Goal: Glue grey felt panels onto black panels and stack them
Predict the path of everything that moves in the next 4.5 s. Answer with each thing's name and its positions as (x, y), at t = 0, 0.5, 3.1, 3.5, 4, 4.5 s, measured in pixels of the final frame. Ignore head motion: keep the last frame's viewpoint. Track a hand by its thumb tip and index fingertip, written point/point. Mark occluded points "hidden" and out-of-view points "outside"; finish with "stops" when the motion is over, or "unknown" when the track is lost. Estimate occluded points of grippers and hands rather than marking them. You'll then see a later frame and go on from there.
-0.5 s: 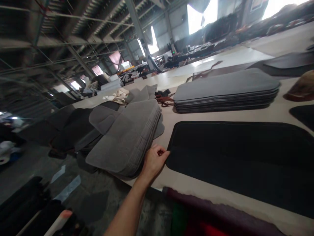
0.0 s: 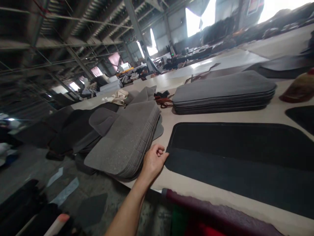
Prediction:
glue bottle with red nozzle: (300, 89) (300, 89) (263, 112) (220, 141) (187, 155) (179, 154)
left hand: (166, 153)/(165, 151) (210, 192)/(206, 166) (179, 171)/(180, 160) (165, 156)/(168, 147) (173, 169)/(170, 149) (174, 169)/(170, 149)

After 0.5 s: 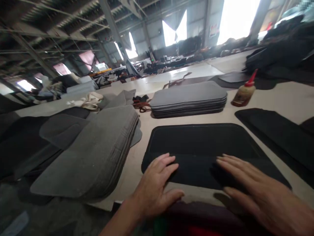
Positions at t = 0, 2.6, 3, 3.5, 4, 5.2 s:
glue bottle with red nozzle: (244, 94) (219, 116) (190, 143) (161, 160) (152, 160) (152, 159)
left hand: (183, 193)/(180, 167) (157, 177)/(158, 165) (142, 164)/(145, 154) (151, 175)/(148, 155) stops
right hand: (230, 190)/(219, 165) (221, 125)/(219, 116) (193, 146)/(193, 133) (165, 156)/(165, 152) (157, 156)/(156, 153) (159, 153)/(160, 152)

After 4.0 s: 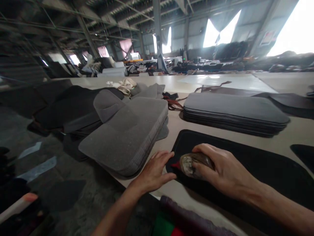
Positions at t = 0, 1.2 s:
right hand: (197, 161)/(193, 157) (202, 161)/(202, 160)

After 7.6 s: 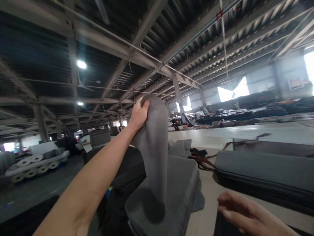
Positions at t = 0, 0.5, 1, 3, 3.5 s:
grey felt panel: (155, 151) (235, 169) (288, 199) outside outside
left hand: (148, 100)/(149, 99) (191, 105)/(190, 105) unknown

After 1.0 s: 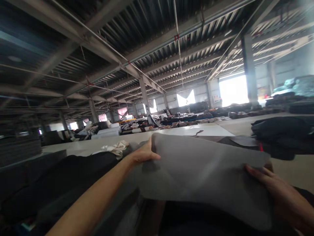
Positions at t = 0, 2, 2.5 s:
grey felt panel: (204, 174) outside outside
right hand: (243, 167)/(241, 163) (288, 223)/(296, 234) (294, 231)/outside

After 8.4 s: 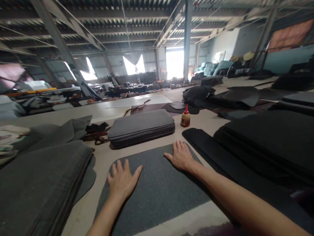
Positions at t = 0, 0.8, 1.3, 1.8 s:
grey felt panel: (155, 187) (163, 207) (146, 138) (130, 68)
left hand: (139, 167)/(126, 161) outside/(127, 209) unknown
right hand: (164, 154)/(174, 143) (216, 233)/(195, 190) unknown

